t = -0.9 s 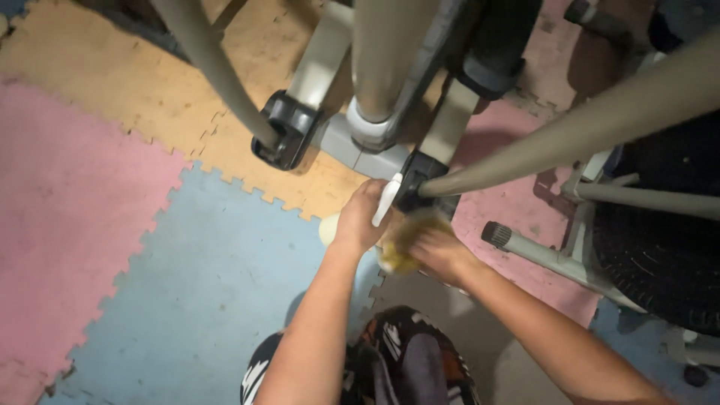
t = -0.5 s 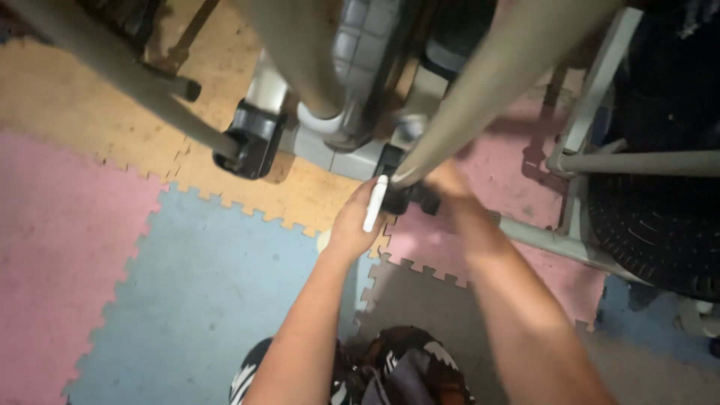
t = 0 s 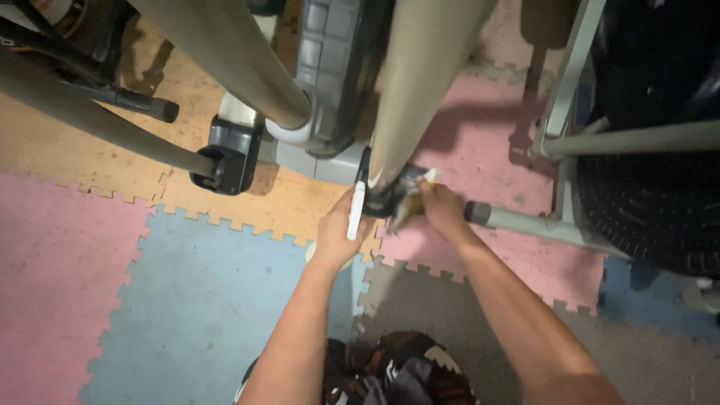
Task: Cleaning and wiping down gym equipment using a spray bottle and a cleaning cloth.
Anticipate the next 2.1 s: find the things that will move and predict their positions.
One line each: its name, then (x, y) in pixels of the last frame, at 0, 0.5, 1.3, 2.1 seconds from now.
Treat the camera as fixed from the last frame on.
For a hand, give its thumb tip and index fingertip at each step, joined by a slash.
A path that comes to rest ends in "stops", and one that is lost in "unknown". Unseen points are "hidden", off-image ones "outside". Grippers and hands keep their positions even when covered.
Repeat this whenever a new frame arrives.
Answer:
spray bottle with white trigger: (347, 223) (340, 217) (335, 224) (314, 216)
yellow cleaning cloth: (409, 200) (392, 213) (399, 174) (366, 232)
left hand: (365, 219)/(355, 183) (355, 214)/(348, 181) (343, 211)/(337, 185) (322, 204)/(312, 176)
right hand: (419, 178)/(421, 194) (388, 223)/(393, 211) (390, 204)/(395, 193) (363, 232)/(366, 226)

